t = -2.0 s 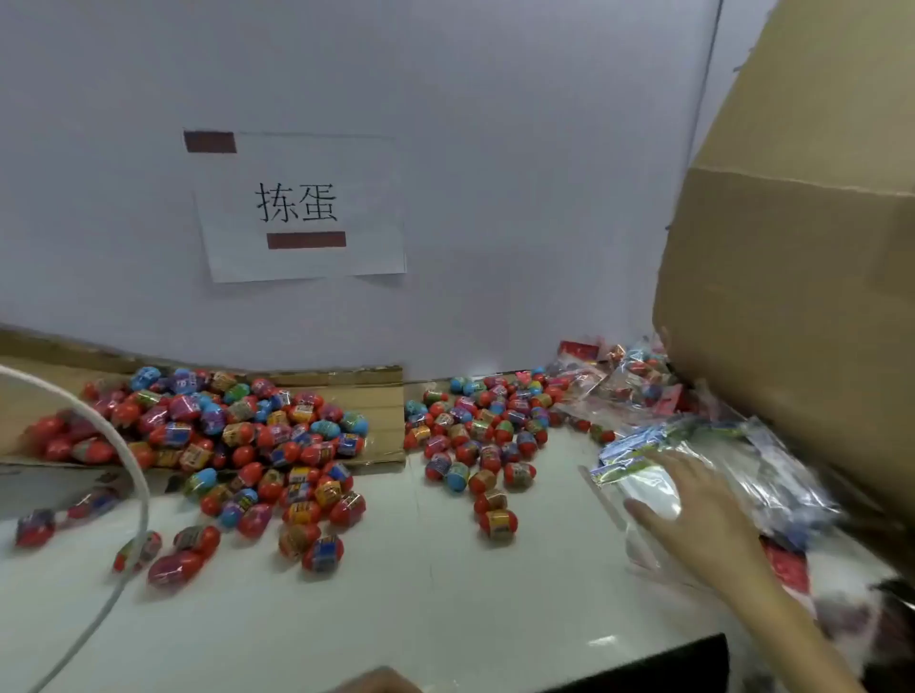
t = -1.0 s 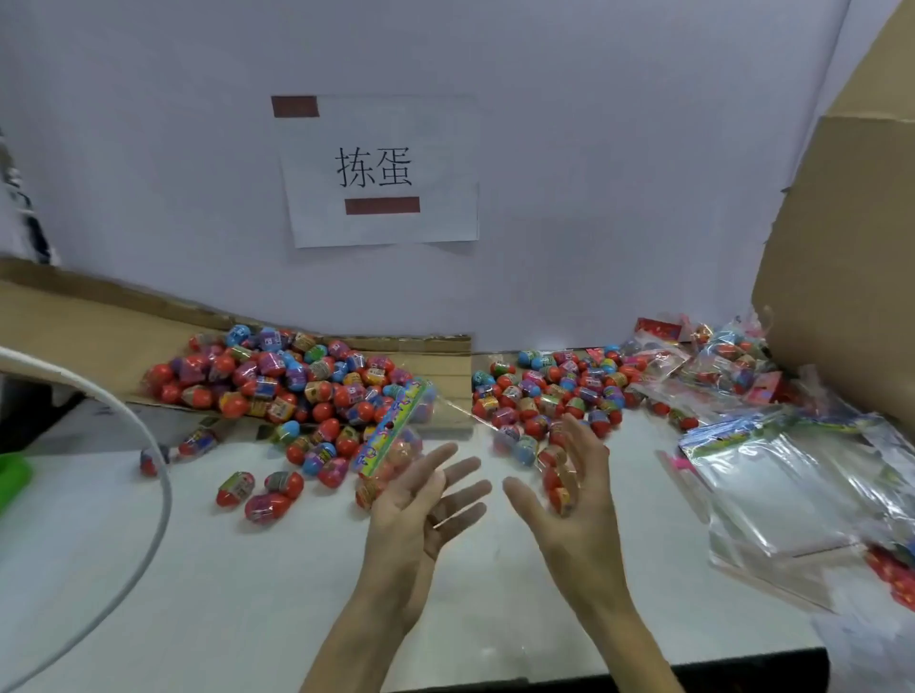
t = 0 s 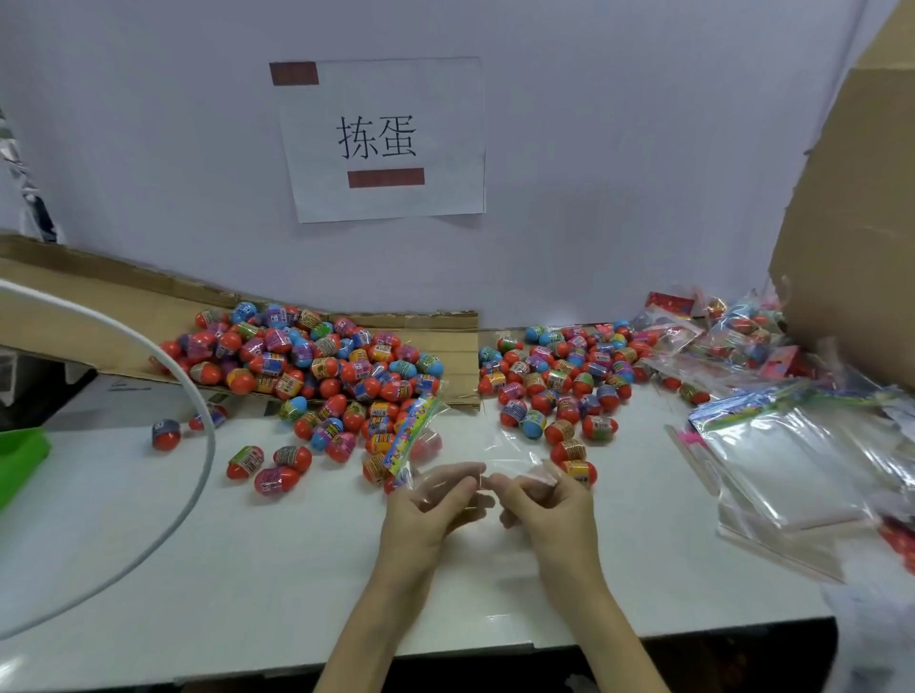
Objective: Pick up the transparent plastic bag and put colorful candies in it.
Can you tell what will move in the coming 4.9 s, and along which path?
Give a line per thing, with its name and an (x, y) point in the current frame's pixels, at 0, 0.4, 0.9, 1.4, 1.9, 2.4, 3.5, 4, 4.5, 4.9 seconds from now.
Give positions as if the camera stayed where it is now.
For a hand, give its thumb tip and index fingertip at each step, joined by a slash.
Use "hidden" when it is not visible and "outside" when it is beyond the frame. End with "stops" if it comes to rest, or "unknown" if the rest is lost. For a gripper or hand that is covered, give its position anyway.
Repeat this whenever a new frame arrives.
transparent plastic bag with colorful header: (460, 454) (445, 442) (487, 442) (459, 441) (479, 459) (479, 473) (472, 478) (453, 484) stops
red candy egg with yellow label: (578, 472) (578, 472) (578, 472) (578, 472) (578, 472) (578, 472) (578, 472) (580, 472) (507, 495) (488, 494)
left hand: (474, 480)/(483, 469) (461, 466)/(464, 457) (460, 459)/(485, 451) (440, 461)/(451, 449) (473, 495)/(471, 473) (486, 500)/(470, 469) (473, 455)/(500, 443) (448, 451)/(468, 435) stops
right hand: (492, 477)/(506, 496) (511, 475)/(506, 465) (482, 505)/(462, 485) (464, 502)/(475, 455) (500, 480)/(506, 469) (514, 480)/(528, 463) (480, 515)/(483, 452) (563, 482)/(586, 457) (501, 511)/(520, 489) (492, 504)/(511, 483)

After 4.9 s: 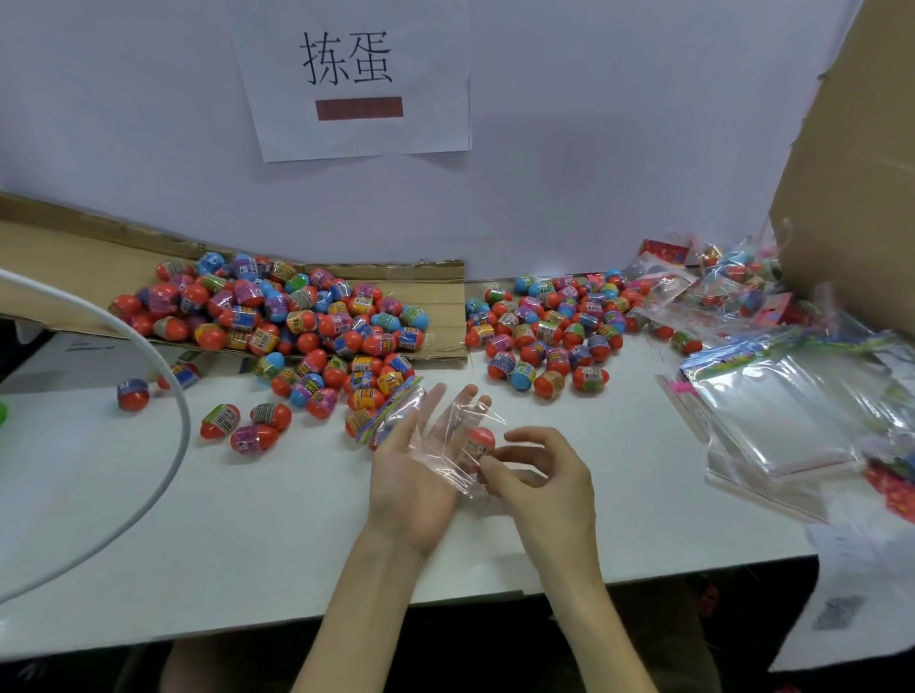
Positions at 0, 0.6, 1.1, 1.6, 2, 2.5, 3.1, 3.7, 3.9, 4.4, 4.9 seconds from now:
transparent plastic bag with colorful header: (436, 436) (426, 423) (446, 429) (429, 429) (427, 430) (426, 426) (433, 420) (425, 429) stops
red candy egg with yellow label: (476, 447) (460, 426) (454, 402) (422, 399) (422, 400) (432, 399) (439, 393) (418, 394) stops
red candy egg with orange label: (548, 383) (548, 383) (548, 383) (552, 389) (515, 429) (465, 425) (452, 426) (396, 425) stops
red candy egg with green label: (589, 379) (589, 379) (589, 379) (589, 379) (589, 379) (589, 379) (589, 379) (589, 375) (585, 379) (481, 447) (458, 423)
left hand: (430, 401)/(449, 387) (455, 410)/(465, 387) (466, 414)/(483, 400) (432, 407)/(454, 390) (433, 407)/(464, 393) (438, 405)/(481, 393) (456, 404)/(494, 397) (440, 402)/(454, 386) (441, 402)/(454, 384) (445, 403)/(454, 388) (447, 401)/(469, 387)
right hand: (481, 457)/(500, 435) (466, 451)/(471, 422) (462, 435)/(499, 393) (538, 394)/(539, 377) (523, 438)/(528, 412) (477, 432)/(488, 421) (468, 440)/(462, 412) (581, 385)/(575, 352) (573, 385)/(571, 366) (483, 463)/(495, 439) (464, 446)/(477, 443)

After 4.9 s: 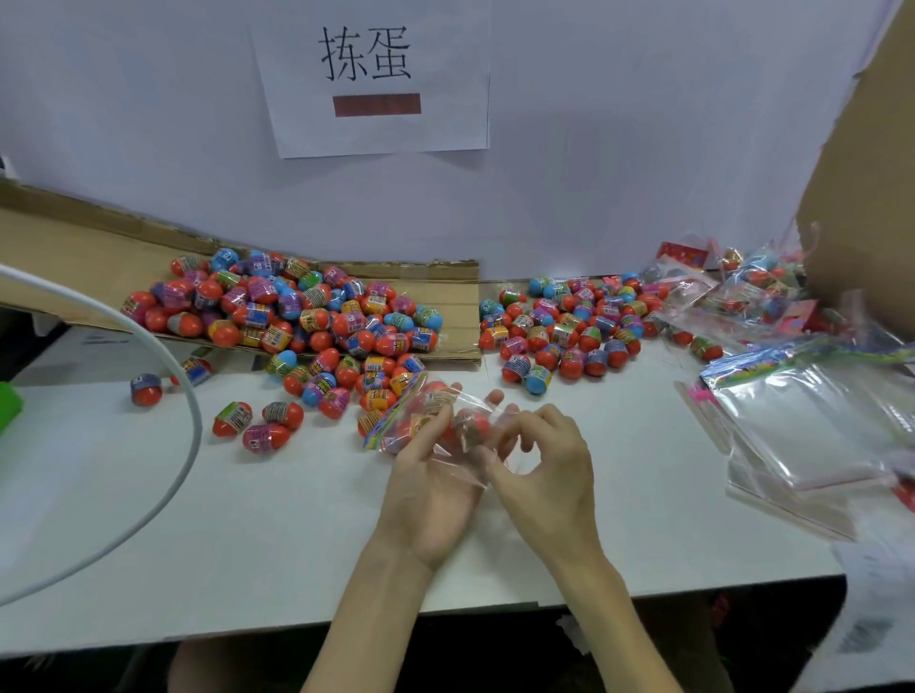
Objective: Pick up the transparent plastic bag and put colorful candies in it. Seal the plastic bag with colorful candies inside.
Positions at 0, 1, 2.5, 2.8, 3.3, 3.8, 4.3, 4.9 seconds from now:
transparent plastic bag with colorful header: (436, 427) (417, 423) (429, 418) (426, 409) (495, 393) (460, 436) (456, 363) (457, 364)
red candy egg with yellow label: (436, 397) (412, 389) hidden hidden hidden hidden hidden hidden
red candy egg with orange label: (410, 427) (388, 424) hidden hidden hidden hidden hidden hidden
red candy egg with green label: (473, 427) (448, 436) (454, 431) (454, 419) (525, 382) (467, 432) hidden hidden
red candy egg with yellow label: hidden (500, 433) (455, 397) (446, 387) (488, 375) (434, 436) hidden hidden
left hand: (463, 405)/(485, 391) (429, 401)/(448, 385) (455, 412)/(467, 390) (454, 403)/(466, 384) (386, 402)/(448, 378) (438, 382)/(446, 380) (413, 288)/(439, 314) (437, 325)/(446, 324)
right hand: (478, 451)/(493, 449) (489, 443)/(504, 416) (512, 432)/(549, 418) (474, 424)/(476, 432) (544, 335)/(548, 327) (498, 378)/(489, 361) (475, 324)/(466, 335) (469, 346)/(464, 342)

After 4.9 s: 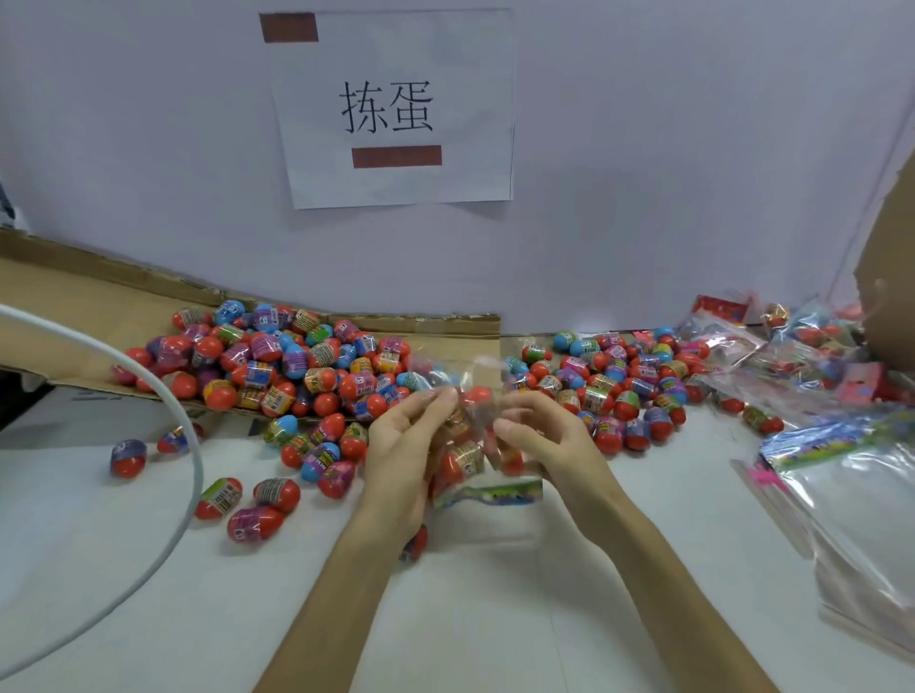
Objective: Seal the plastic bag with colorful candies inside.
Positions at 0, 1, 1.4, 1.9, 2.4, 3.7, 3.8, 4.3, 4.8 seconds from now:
transparent plastic bag with colorful header: (479, 440) (439, 408) (449, 415) (497, 463) (496, 466) (503, 510) (503, 511) (507, 524) (505, 526)
left hand: (456, 395)/(466, 390) (397, 379)/(408, 373) (403, 381)/(419, 377) (476, 410)/(493, 400) (447, 395)/(465, 391) (490, 428)/(509, 412) (493, 429)/(512, 413) (495, 436)/(517, 429) (495, 438)/(515, 426)
right hand: (493, 421)/(487, 413) (471, 437)/(469, 438) (449, 461)/(461, 495) (524, 395)/(511, 408) (529, 399)/(520, 407) (502, 422)/(498, 400) (502, 422)/(500, 403) (512, 420)/(506, 417) (512, 431)/(507, 428)

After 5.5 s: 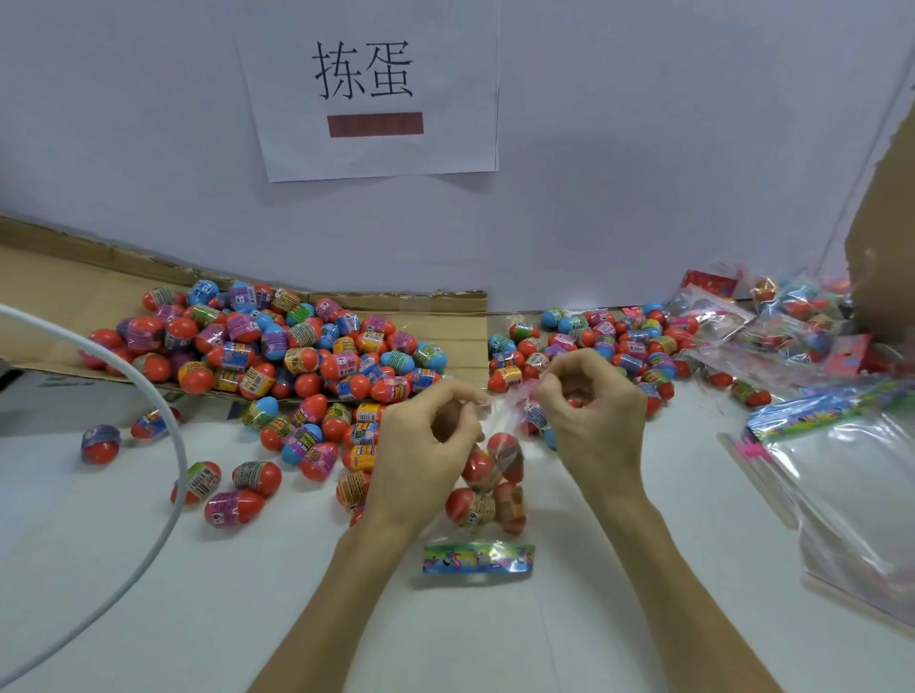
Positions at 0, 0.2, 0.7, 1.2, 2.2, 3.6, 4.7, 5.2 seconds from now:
transparent plastic bag with colorful header: (483, 489) (476, 477) (444, 454) (449, 455) (480, 425) (472, 414) (489, 425) (476, 426)
thin clear adhesive backing strip: (525, 396) (539, 384) (676, 286) (686, 293) hidden hidden hidden hidden
left hand: (467, 405)/(490, 401) (454, 392)/(470, 387) (399, 373)/(415, 365) (406, 370)/(421, 361) (483, 412)/(481, 380) (422, 363)/(447, 364) (491, 389)/(486, 360) (452, 376)/(469, 351)
right hand: (542, 376)/(541, 377) (568, 364)/(563, 366) (666, 270)/(653, 272) (677, 250)/(655, 261) (499, 376)/(497, 382) (500, 379)/(481, 365) (518, 357)/(503, 358) (499, 370)/(484, 363)

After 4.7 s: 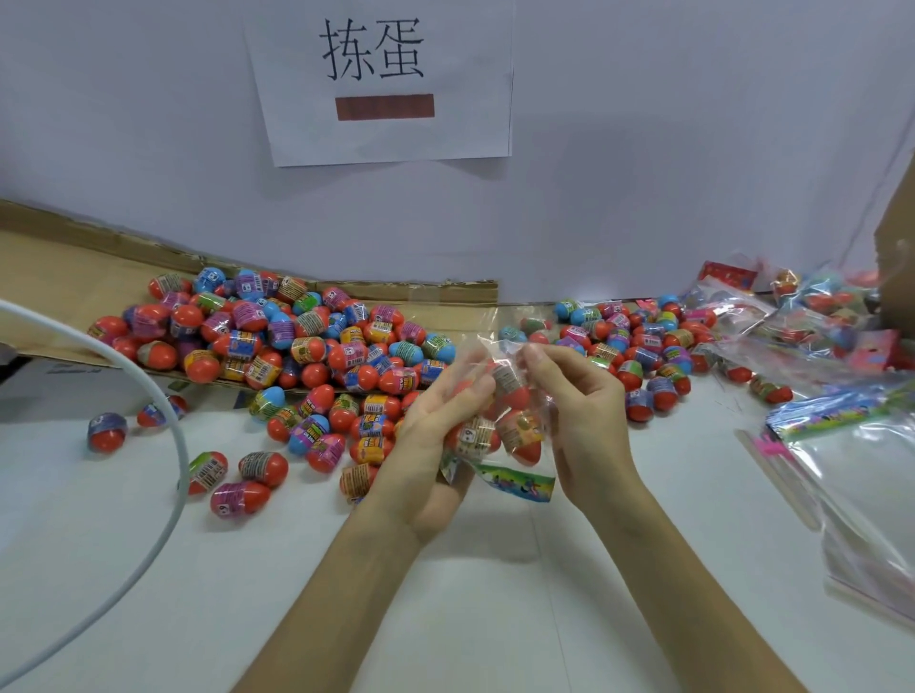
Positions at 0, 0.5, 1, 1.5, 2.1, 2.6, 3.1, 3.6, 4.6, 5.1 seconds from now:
transparent plastic bag with colorful header: (500, 419) (487, 420) (495, 443) (463, 435) (459, 446) (473, 435) (469, 433) (473, 427) (454, 415) (452, 394)
left hand: (504, 381)/(498, 351) (463, 367)/(481, 342) (493, 395)/(507, 379) (441, 367)/(457, 354) (440, 393)/(435, 396) (478, 407)/(490, 361) (441, 398)/(446, 369) (453, 407)/(463, 366) (438, 396)/(423, 374) (437, 414)/(434, 324)
right hand: (532, 349)/(516, 350) (511, 362)/(496, 354) (507, 393)/(511, 375) (477, 390)/(461, 370) (492, 422)/(465, 401) (502, 391)/(481, 377) (515, 409)/(485, 406) (512, 411)/(496, 409) (447, 420)/(441, 372) (484, 382)/(477, 389)

